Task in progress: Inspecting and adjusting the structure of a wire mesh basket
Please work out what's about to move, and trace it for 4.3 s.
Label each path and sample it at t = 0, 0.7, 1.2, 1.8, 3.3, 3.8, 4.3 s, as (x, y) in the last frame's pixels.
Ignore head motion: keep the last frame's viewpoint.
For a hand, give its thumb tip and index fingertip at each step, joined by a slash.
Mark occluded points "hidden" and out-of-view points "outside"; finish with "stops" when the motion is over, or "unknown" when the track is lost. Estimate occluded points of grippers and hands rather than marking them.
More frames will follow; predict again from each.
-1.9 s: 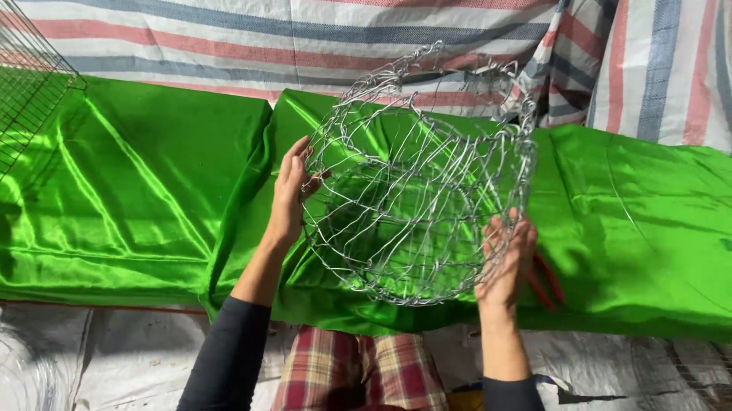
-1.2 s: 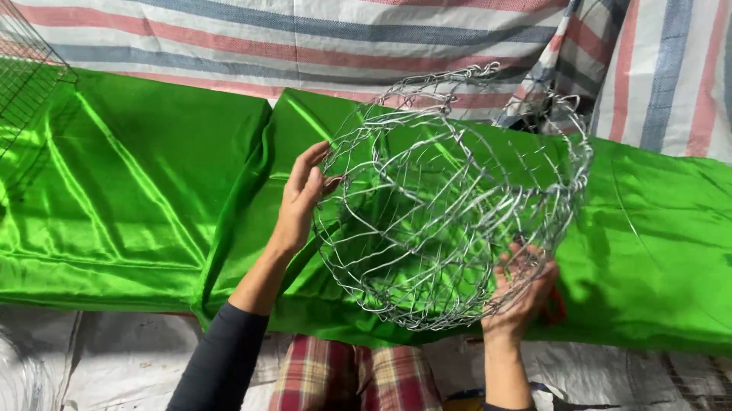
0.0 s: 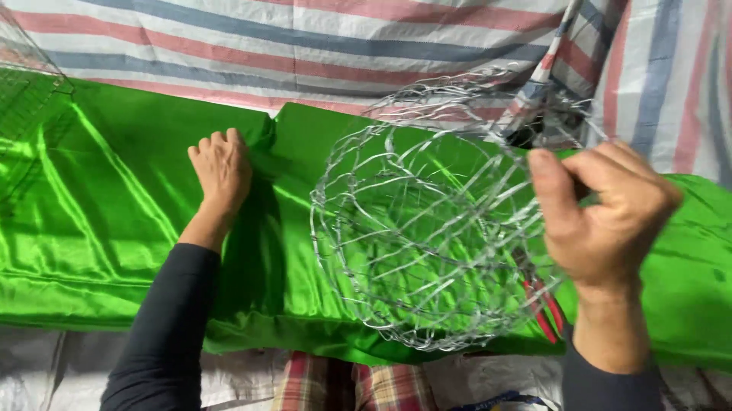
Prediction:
round wire mesh basket: (446, 215) (419, 211) (427, 225) (423, 214) (419, 217) (415, 215) (389, 210)
left hand: (237, 147)/(234, 148) (255, 228)/(250, 209) (345, 297)/(331, 272) (388, 294)/(373, 262) (365, 315)/(370, 267) (298, 256)/(274, 212) (231, 202)/(216, 151)
right hand: (536, 149)/(557, 194) (484, 123)/(517, 181) (527, 278)/(545, 260) (482, 300)/(493, 282) (461, 315)/(493, 282) (529, 282)/(547, 238) (534, 274)/(535, 206)

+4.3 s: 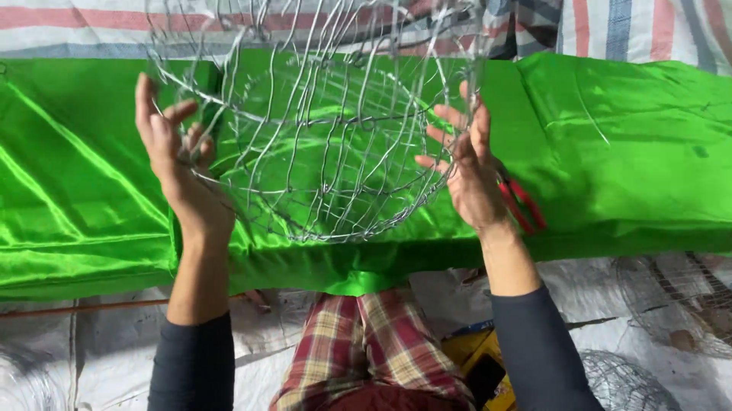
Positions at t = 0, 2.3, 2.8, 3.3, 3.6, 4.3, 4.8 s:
round wire mesh basket: (318, 103) (400, 125) (398, 121) (397, 117) (391, 119) (391, 120) (380, 98)
right hand: (463, 137)/(469, 87) (497, 196)/(499, 175) (496, 194)/(495, 169) (492, 196)/(491, 170) (481, 200)/(481, 175) (554, 145)/(541, 124) (550, 120)/(524, 82)

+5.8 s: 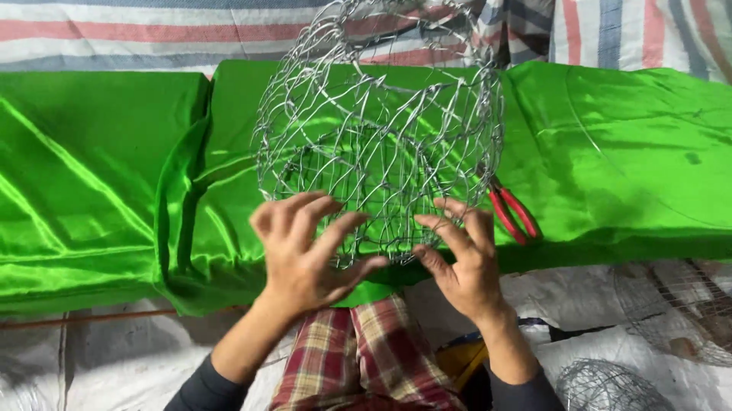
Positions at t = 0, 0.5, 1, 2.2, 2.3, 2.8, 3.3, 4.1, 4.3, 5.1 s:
round wire mesh basket: (380, 131) (379, 132) (375, 129) (370, 131) (365, 130) (378, 127) (387, 134) (385, 123) (385, 123) (364, 134)
left hand: (379, 253)/(360, 211) (394, 244)/(360, 249) (383, 247)/(353, 241) (231, 143)/(228, 122) (253, 134)/(242, 115) (254, 99)/(261, 77) (393, 242)/(379, 214) (370, 243)/(355, 223) (254, 172)/(242, 140) (235, 97)/(265, 85)
right hand: (412, 247)/(417, 218) (410, 240)/(422, 233) (396, 248)/(416, 236) (493, 159)/(482, 140) (477, 159)/(470, 141) (453, 227)/(460, 190) (450, 227)/(496, 177) (467, 205)/(494, 176) (523, 145)/(516, 129) (434, 247)/(471, 196)

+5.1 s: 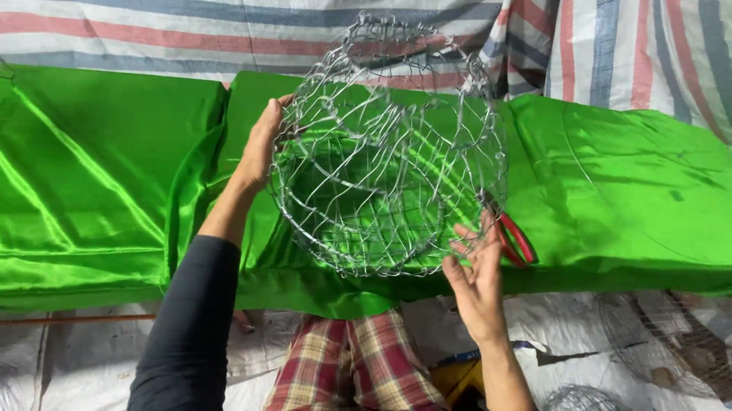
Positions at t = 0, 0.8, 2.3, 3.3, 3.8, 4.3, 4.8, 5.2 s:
round wire mesh basket: (389, 148) (401, 149) (391, 146) (388, 127) (386, 138) (386, 136) (380, 124) (372, 136)
left hand: (271, 104)/(295, 94) (397, 269)/(358, 221) (388, 272)/(339, 214) (238, 88)/(266, 75) (346, 226)/(335, 208) (422, 246)/(398, 231) (408, 220)/(373, 210) (410, 237)/(380, 223)
right hand: (448, 260)/(485, 214) (430, 273)/(472, 235) (406, 274)/(456, 243) (523, 197)/(514, 158) (465, 235)/(468, 216) (448, 242)/(463, 232) (449, 257)/(457, 246) (437, 262)/(446, 252)

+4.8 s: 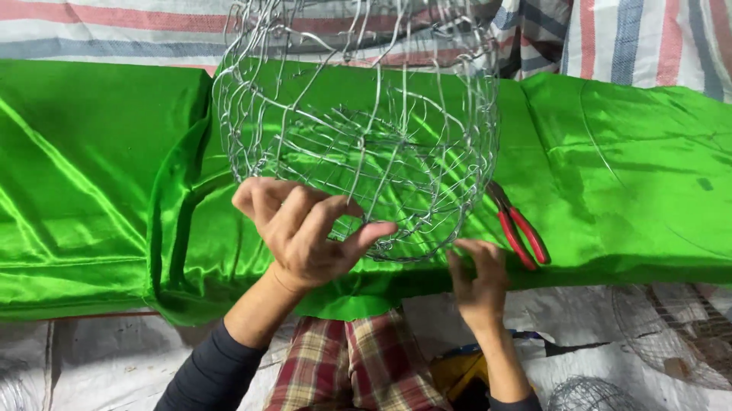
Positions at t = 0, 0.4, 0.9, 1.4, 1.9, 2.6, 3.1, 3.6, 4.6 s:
round wire mesh basket: (359, 116) (359, 126) (361, 132) (365, 129) (367, 130) (362, 129) (360, 132) (360, 133) (371, 135)
left hand: (392, 226)/(354, 214) (396, 243)/(363, 228) (392, 253)/(369, 234) (399, 253)/(369, 250) (231, 142)/(221, 108) (220, 121)/(227, 92) (230, 130)/(234, 102) (216, 132)/(235, 107) (371, 270)/(328, 220)
right hand: (447, 253)/(455, 241) (434, 258)/(444, 247) (412, 251)/(424, 224) (408, 249)/(429, 257) (521, 184)/(520, 156) (503, 172)/(501, 125) (496, 165)/(493, 124) (485, 168)/(482, 144) (459, 230)/(490, 191)

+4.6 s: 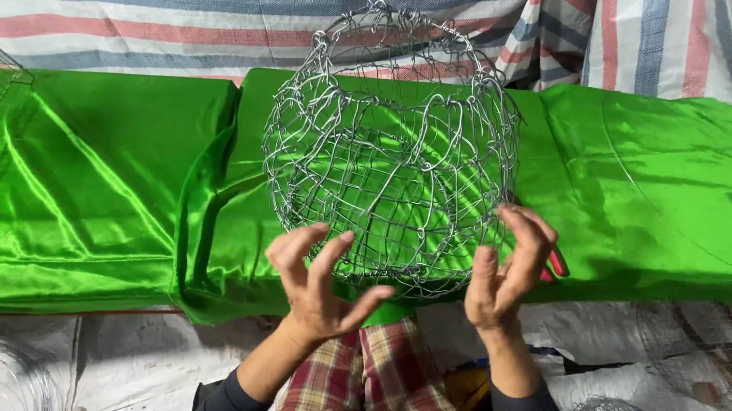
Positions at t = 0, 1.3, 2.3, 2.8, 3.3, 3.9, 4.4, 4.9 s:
round wire mesh basket: (391, 151) (387, 159) (386, 155) (384, 148) (381, 158) (383, 134) (379, 123) (386, 127)
left hand: (388, 283)/(347, 233) (311, 260)/(273, 222) (312, 257)/(276, 220) (293, 247)/(281, 216) (249, 185)/(250, 163) (246, 131)/(263, 117) (394, 277)/(362, 239) (411, 259)/(369, 264)
right hand: (478, 245)/(509, 207) (480, 259)/(501, 219) (479, 258)/(506, 213) (482, 263)/(501, 214) (519, 202)/(508, 178) (489, 215)/(509, 181) (447, 262)/(456, 227) (445, 252)/(457, 252)

